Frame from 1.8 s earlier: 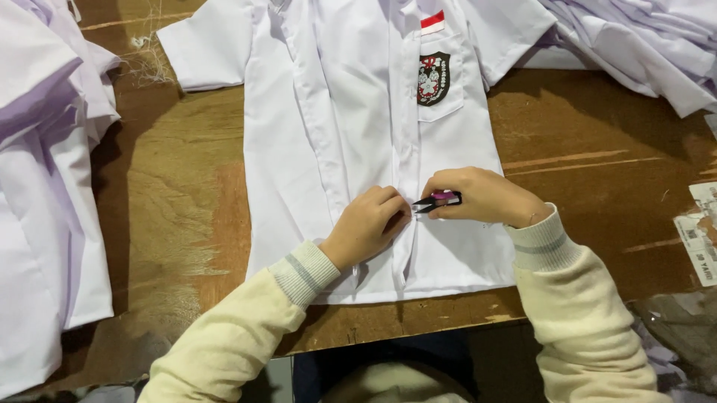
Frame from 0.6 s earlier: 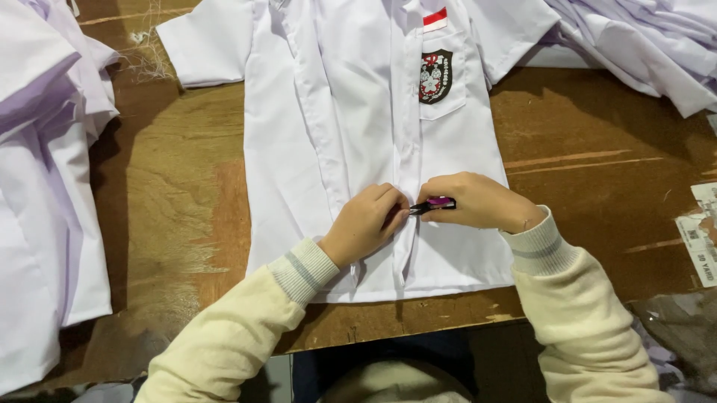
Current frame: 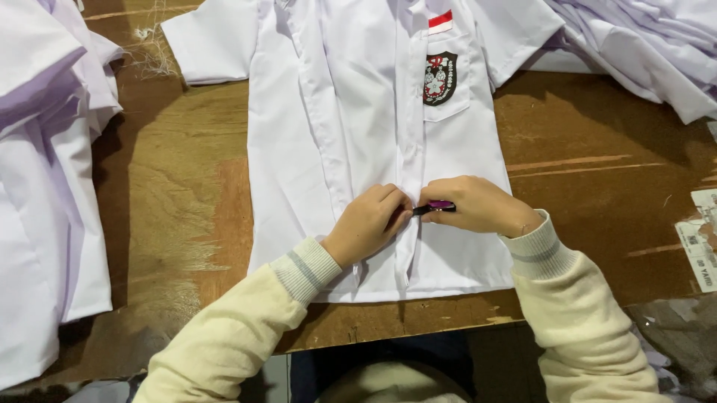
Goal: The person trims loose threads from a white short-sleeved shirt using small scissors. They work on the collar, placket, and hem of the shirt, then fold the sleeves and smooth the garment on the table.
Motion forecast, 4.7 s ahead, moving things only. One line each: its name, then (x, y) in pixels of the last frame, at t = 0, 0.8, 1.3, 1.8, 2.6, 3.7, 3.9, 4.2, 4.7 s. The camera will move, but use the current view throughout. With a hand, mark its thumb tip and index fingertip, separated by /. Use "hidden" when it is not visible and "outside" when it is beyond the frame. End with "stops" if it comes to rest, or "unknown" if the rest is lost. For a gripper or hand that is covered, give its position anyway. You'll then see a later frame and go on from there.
black and purple thread snips: (435, 207) (447, 179) (449, 168) (464, 153) (476, 147) (487, 140) (484, 141) (480, 143) (510, 125)
left hand: (409, 211)/(404, 210) (307, 140)/(316, 141) (148, 116)/(136, 118) (379, 199)/(381, 186) (383, 196)/(373, 197) (157, 36)/(147, 39) (149, 51)/(149, 41) (155, 49)/(162, 36) (302, 118)/(301, 89)
right hand: (423, 219)/(426, 210) (438, 192)/(433, 175) (434, 177)/(439, 166) (451, 161)/(454, 141) (463, 153)/(467, 134) (472, 147)/(476, 130) (470, 148)/(475, 130) (467, 149)/(471, 133) (489, 129)/(506, 112)

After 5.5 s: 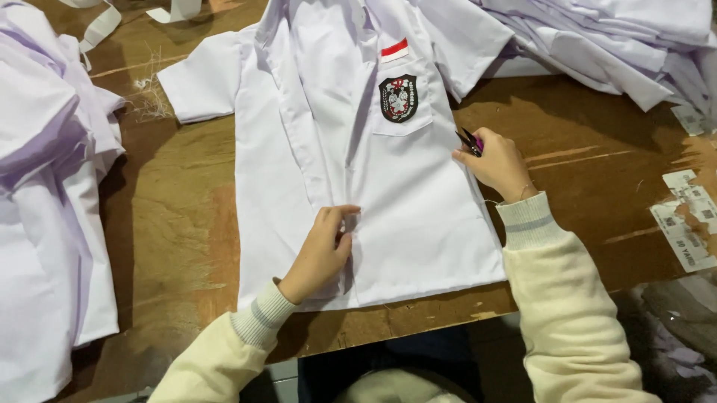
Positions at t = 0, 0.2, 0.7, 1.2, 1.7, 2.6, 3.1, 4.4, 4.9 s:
black and purple thread snips: (470, 142) (471, 144) (471, 143) (471, 144) (472, 143) (375, 181) (372, 192) (377, 204) (377, 209)
left hand: (346, 235)/(358, 210) (355, 241)/(353, 212) (358, 156)/(367, 138) (354, 159)/(362, 139) (348, 162)/(340, 140) (367, 242)/(345, 226) (347, 224)/(342, 226) (345, 214)/(338, 204) (345, 222)/(339, 221)
right hand: (455, 156)/(467, 147) (458, 157)/(466, 150) (459, 158)/(469, 150) (459, 158)/(468, 148) (463, 158)/(470, 149) (359, 186)/(362, 179) (361, 199)/(360, 183) (372, 217)/(368, 198) (372, 222)/(367, 203)

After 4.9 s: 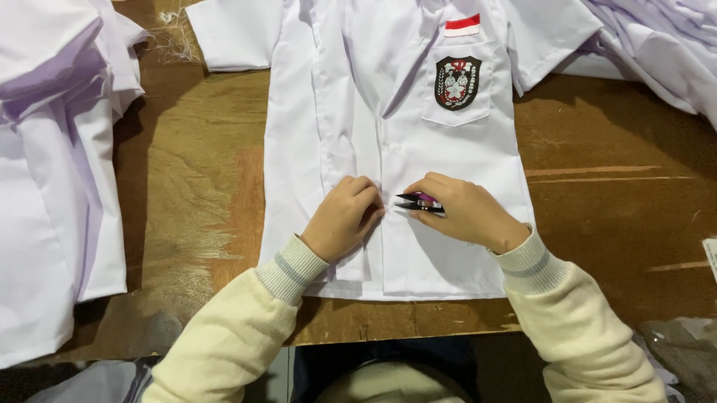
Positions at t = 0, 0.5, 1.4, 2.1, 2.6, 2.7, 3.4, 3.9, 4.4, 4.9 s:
black and purple thread snips: (420, 203) (417, 207) (412, 209) (411, 210) (410, 210) (410, 209) (413, 179) (417, 179) (420, 176) (450, 156)
left hand: (382, 211)/(377, 208) (386, 205)/(383, 204) (386, 203)/(381, 202) (386, 204)/(381, 202) (386, 204)/(380, 202) (385, 204)/(380, 201) (379, 189)/(381, 187) (166, 4)/(149, 1) (144, 39)/(150, 57) (337, 134)/(328, 112)
right hand: (413, 215)/(410, 194) (409, 218)/(406, 198) (405, 218)/(403, 207) (405, 216)/(401, 207) (408, 215)/(398, 205) (407, 215)/(399, 205) (416, 185)/(411, 184) (419, 184)/(412, 186) (421, 184)/(415, 185) (449, 146)/(437, 150)

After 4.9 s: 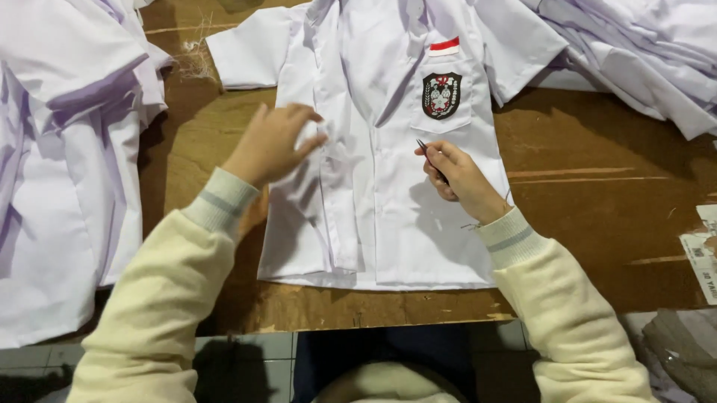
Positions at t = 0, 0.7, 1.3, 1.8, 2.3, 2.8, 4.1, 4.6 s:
black and purple thread snips: (430, 158) (423, 156) (422, 157) (426, 239) (412, 253) (406, 257) (408, 272) (407, 271)
left hand: (330, 140)/(322, 122) (387, 281)/(387, 265) (400, 282)/(397, 271) (393, 263)/(385, 260) (389, 259)/(383, 255) stops
right hand: (429, 149)/(420, 153) (424, 152)/(416, 157) (423, 155)/(418, 159) (419, 254)/(412, 245) (405, 273)/(401, 261) (401, 273)/(397, 262) (396, 280)/(398, 267) (400, 280)/(398, 267)

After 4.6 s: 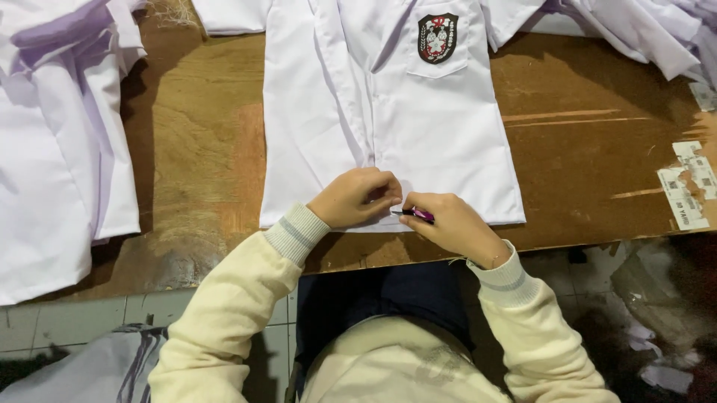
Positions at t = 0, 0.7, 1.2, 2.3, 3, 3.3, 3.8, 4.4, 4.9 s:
black and purple thread snips: (414, 214) (423, 196) (424, 197) (432, 204) (434, 203) (441, 188) (460, 182) (459, 229) (465, 241)
left hand: (400, 201)/(394, 196) (383, 172)/(382, 165) (209, 92)/(210, 89) (165, 15)/outside (258, 36)/(244, 6) (381, 186)/(389, 173) (396, 225)/(395, 220) (389, 222)/(391, 220) (389, 232)/(392, 232)
right hand: (408, 223)/(406, 211) (422, 201)/(419, 192) (426, 202)/(419, 194) (422, 207)/(417, 205) (424, 205)/(417, 201) (441, 193)/(432, 184) (452, 188)/(446, 174) (457, 227)/(447, 218) (455, 234)/(448, 233)

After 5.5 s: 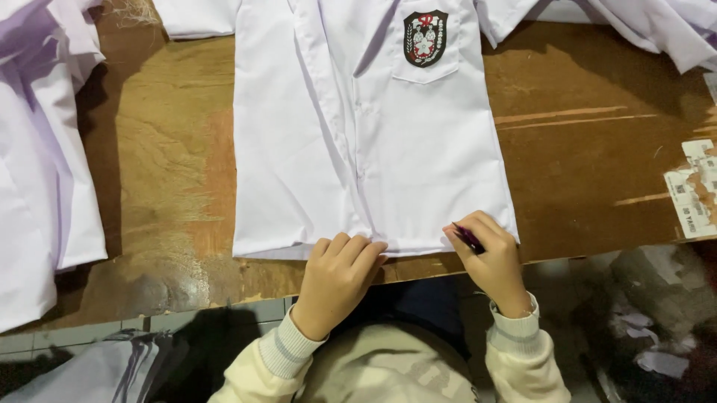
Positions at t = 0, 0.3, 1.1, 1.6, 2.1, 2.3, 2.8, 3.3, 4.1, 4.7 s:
black and purple thread snips: (468, 238) (472, 230) (465, 242) (442, 278) (441, 275) (438, 274) (441, 274) (443, 273) (393, 221) (396, 227)
left hand: (384, 252)/(381, 248) (416, 248)/(411, 243) (413, 226)/(407, 230) (404, 214)/(403, 222) (241, 113)/(249, 112) outside outside (175, 124)/(157, 129) (247, 253)/(244, 244) (233, 257)/(235, 248)
right hand: (447, 230)/(447, 233) (447, 224)/(450, 218) (450, 250)/(459, 210) (432, 284)/(424, 257) (426, 284)/(424, 254) (423, 283)/(421, 253) (426, 284)/(422, 254) (428, 280)/(421, 255) (379, 225)/(388, 219) (380, 235)/(389, 228)

